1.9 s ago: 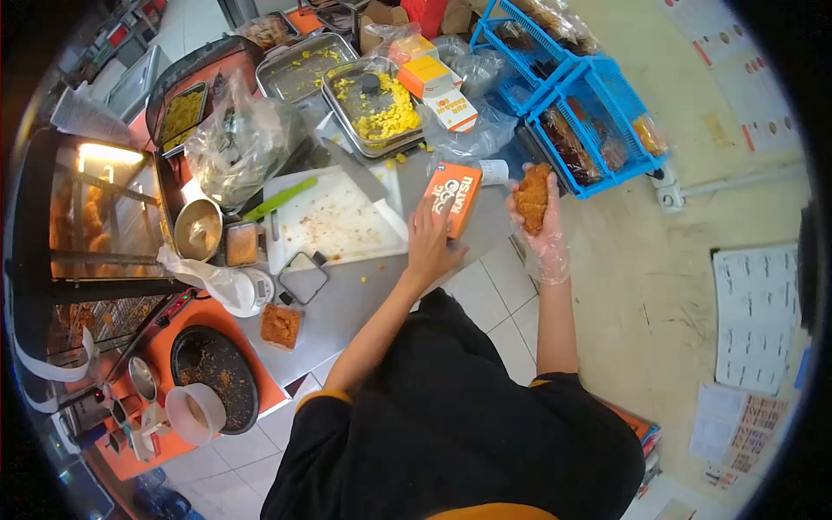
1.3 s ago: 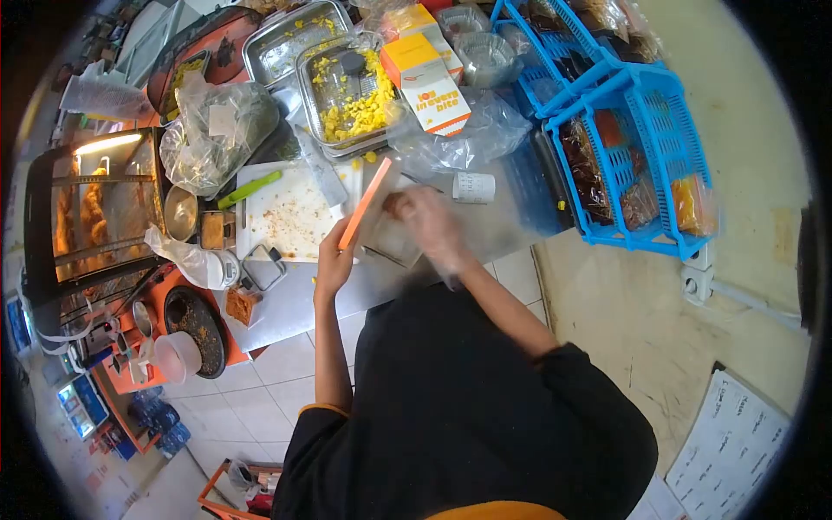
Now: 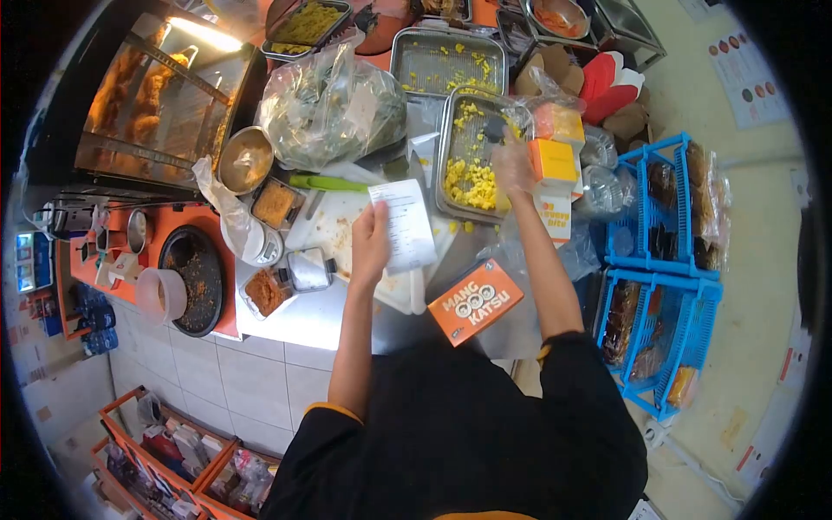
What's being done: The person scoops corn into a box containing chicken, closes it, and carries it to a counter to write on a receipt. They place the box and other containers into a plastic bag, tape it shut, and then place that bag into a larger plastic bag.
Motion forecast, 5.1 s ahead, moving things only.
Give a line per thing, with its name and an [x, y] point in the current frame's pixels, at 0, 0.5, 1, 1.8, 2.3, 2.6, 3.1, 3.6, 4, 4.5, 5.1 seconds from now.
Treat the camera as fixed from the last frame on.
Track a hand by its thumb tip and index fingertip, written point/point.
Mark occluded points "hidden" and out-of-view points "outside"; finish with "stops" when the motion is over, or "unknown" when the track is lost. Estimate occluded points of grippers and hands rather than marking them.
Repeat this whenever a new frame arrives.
orange Mang Katsu box: [474, 302] [474, 302] [474, 302] [474, 302] [474, 297] [473, 302] [501, 318] [488, 320] [478, 301] [476, 301] [467, 305]
white paper receipt: [403, 225] [429, 259] [475, 250] [433, 257] [435, 263] [445, 260] [461, 263] [433, 251] [435, 262] [437, 271] [261, 326]
small dark scoop: [494, 129] [498, 141] [494, 198] [479, 188] [519, 288] [497, 283] [479, 129] stops
portion of yellow corn: hidden hidden hidden [468, 185] [517, 295] [490, 293] [499, 294] stops
left hand: [382, 202]/[398, 204] [419, 222]/[424, 209] [473, 217]/[476, 219] [441, 256]/[444, 244] [452, 292]/[451, 283] [460, 297]/[459, 282] [481, 329]/[483, 291] [458, 315]/[451, 280] [449, 299]/[447, 286] [439, 314]/[444, 295] [253, 345]/[248, 331]
right hand: [493, 149]/[508, 133] [502, 158]/[501, 136] [489, 203]/[503, 197] [475, 193]/[485, 199] [522, 312]/[524, 307] [498, 313]/[518, 290] [597, 318]/[603, 312] [613, 332]/[618, 333] [615, 340]/[617, 340] [499, 319]/[496, 316] [358, 98]/[355, 95]

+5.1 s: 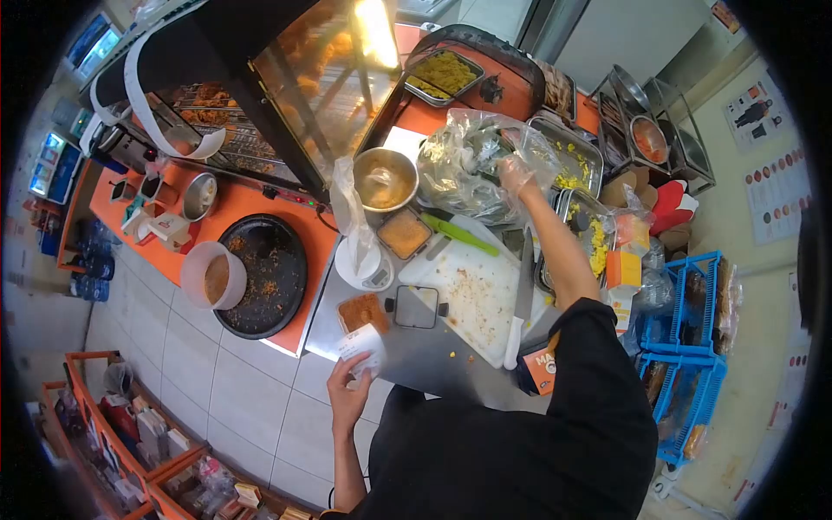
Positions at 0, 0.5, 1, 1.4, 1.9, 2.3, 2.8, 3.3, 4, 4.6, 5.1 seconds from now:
orange Mang Katsu box: [541, 369] [541, 369] [552, 354] [557, 366] [555, 352] [547, 501] outside outside stops
fried chicken piece: [542, 353] [542, 353] [542, 353] [542, 353] [553, 354] [537, 496] outside outside stops
white paper receipt: [360, 351] [488, 333] [557, 334] [552, 345] [580, 440] [591, 507] outside outside outside stops
portion of yellow corn: [570, 361] [570, 361] [570, 361] [570, 361] [575, 362] outside outside outside stops
dark sauce packet: hidden hidden hidden [567, 379] [557, 370] [536, 517] outside outside outside hidden hidden
small clear packet of vegetables: [491, 149] [569, 236] [572, 372] [556, 385] [541, 370] [539, 508] outside outside outside stops
left hand: [368, 369]/[368, 353] [498, 377]/[503, 350] [549, 350]/[549, 344] [551, 362]/[549, 351] [553, 354]/[560, 344] [574, 504]/[582, 500] outside outside outside stops
right hand: [500, 166]/[495, 161] [576, 248]/[574, 238] [581, 379]/[575, 373] [580, 374]/[583, 362] [573, 364]/[573, 357] [528, 516]/[532, 503] outside outside outside outside outside

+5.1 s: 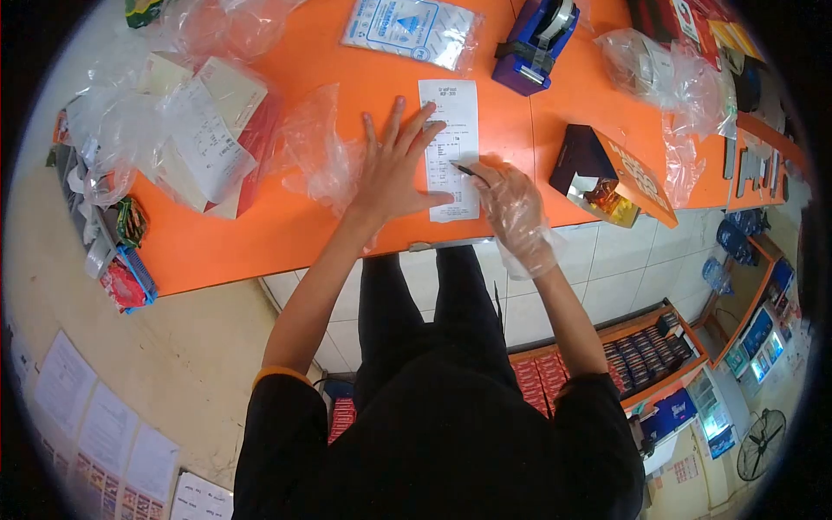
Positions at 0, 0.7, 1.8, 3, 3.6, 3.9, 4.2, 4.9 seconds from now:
white paper receipt: [450, 149] [454, 149] [465, 139] stops
black pen: [468, 172] [490, 167] [506, 162] stops
left hand: [448, 198]/[442, 128] [454, 201]/[446, 126] [648, 266]/[643, 270] [574, 183]/[567, 157] [586, 230]/[605, 188] [577, 203]/[594, 179] [586, 233]/[592, 199] [152, 162]/[139, 153]
right hand: [478, 180]/[473, 161] [493, 183]/[497, 157] [613, 389]/[622, 345] [668, 213]/[669, 189] [623, 235]/[648, 193] [624, 233]/[630, 209] [612, 227]/[618, 204] [195, 96]/[205, 49]

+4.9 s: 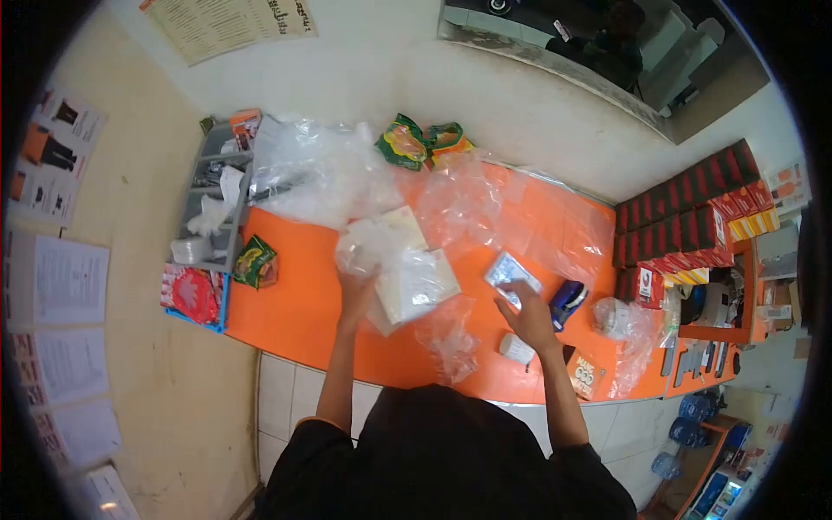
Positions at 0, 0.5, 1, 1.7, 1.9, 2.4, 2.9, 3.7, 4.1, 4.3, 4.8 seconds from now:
clear plastic carrier bag: hidden hidden hidden hidden hidden hidden hidden hidden [360, 156] [357, 164] [363, 207]
bundle of translucent plastic bags: [318, 172] [318, 172] [320, 163] [315, 170] [316, 169] [338, 164] [347, 168] [332, 145] [322, 143] stops
left hand: [372, 269]/[353, 250] [304, 211]/[304, 203] [337, 162]/[339, 151] [334, 215]/[338, 210] [336, 192]/[334, 189] [347, 186]/[339, 182] [358, 202]/[349, 192] [352, 148]/[343, 140] [341, 179]/[325, 162] [331, 192]/[318, 179] [316, 159]/[297, 145]
right hand: [498, 301]/[504, 286] [530, 205]/[531, 201] [342, 200]/[336, 191] [325, 189]/[323, 184] [338, 207]/[334, 197] [352, 200]/[354, 189] [349, 190]/[352, 187] [374, 191]/[377, 178] [371, 178]/[388, 149] [360, 179]/[398, 144] [410, 190]/[388, 187]

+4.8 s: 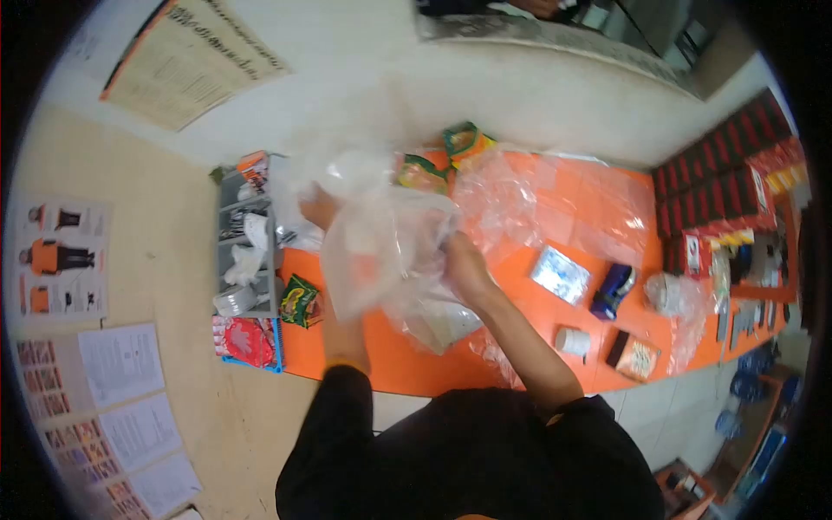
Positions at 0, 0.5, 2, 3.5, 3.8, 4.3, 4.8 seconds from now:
orange Mang Katsu box: [633, 356] [633, 356] [633, 356] [633, 356] [633, 356] [632, 356] [694, 352]
clear plastic carrier bag: [387, 253] [534, 380] [510, 434] [579, 421] [610, 421] [624, 392] [652, 375]
left hand: [332, 196]/[308, 186] [507, 361]/[512, 339] [476, 472]/[474, 461] [576, 459]/[573, 447] [581, 422]/[587, 423] [615, 398]/[610, 385] [645, 371]/[645, 362]
right hand: [433, 226]/[410, 224] [568, 413]/[565, 363] [558, 422]/[542, 396] [570, 460]/[576, 449] [634, 436]/[643, 426] [647, 386]/[659, 360] [700, 379]/[715, 357]

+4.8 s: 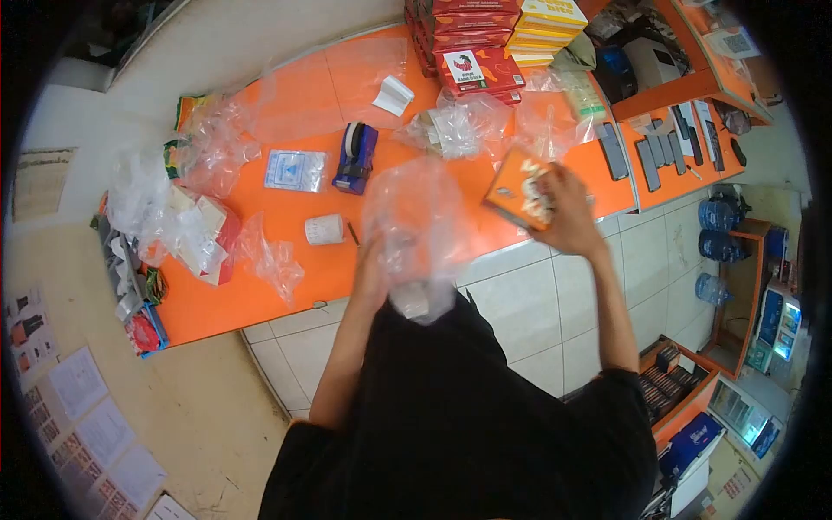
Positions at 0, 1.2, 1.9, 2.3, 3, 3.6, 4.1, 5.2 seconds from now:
orange Mang Katsu box: [525, 190] [367, 317] [171, 315] [147, 326] [132, 322] [152, 317] [169, 313] [174, 305]
clear plastic carrier bag: [413, 237] [312, 338] [155, 326] [126, 337] [116, 329] [138, 321] [151, 332] [161, 311]
left hand: [383, 234]/[395, 223] [275, 376]/[251, 331] [134, 354]/[127, 342] [126, 348]/[122, 340] [116, 338]/[120, 330] [117, 347]/[116, 332] [118, 347]/[120, 344] [164, 314]/[149, 299]
right hand: [533, 225]/[540, 179] [341, 348]/[309, 324] [186, 319]/[180, 312] [130, 338]/[127, 333] [93, 263]/[90, 262] [162, 314]/[157, 309] [150, 308]/[141, 302] [176, 321]/[163, 310]

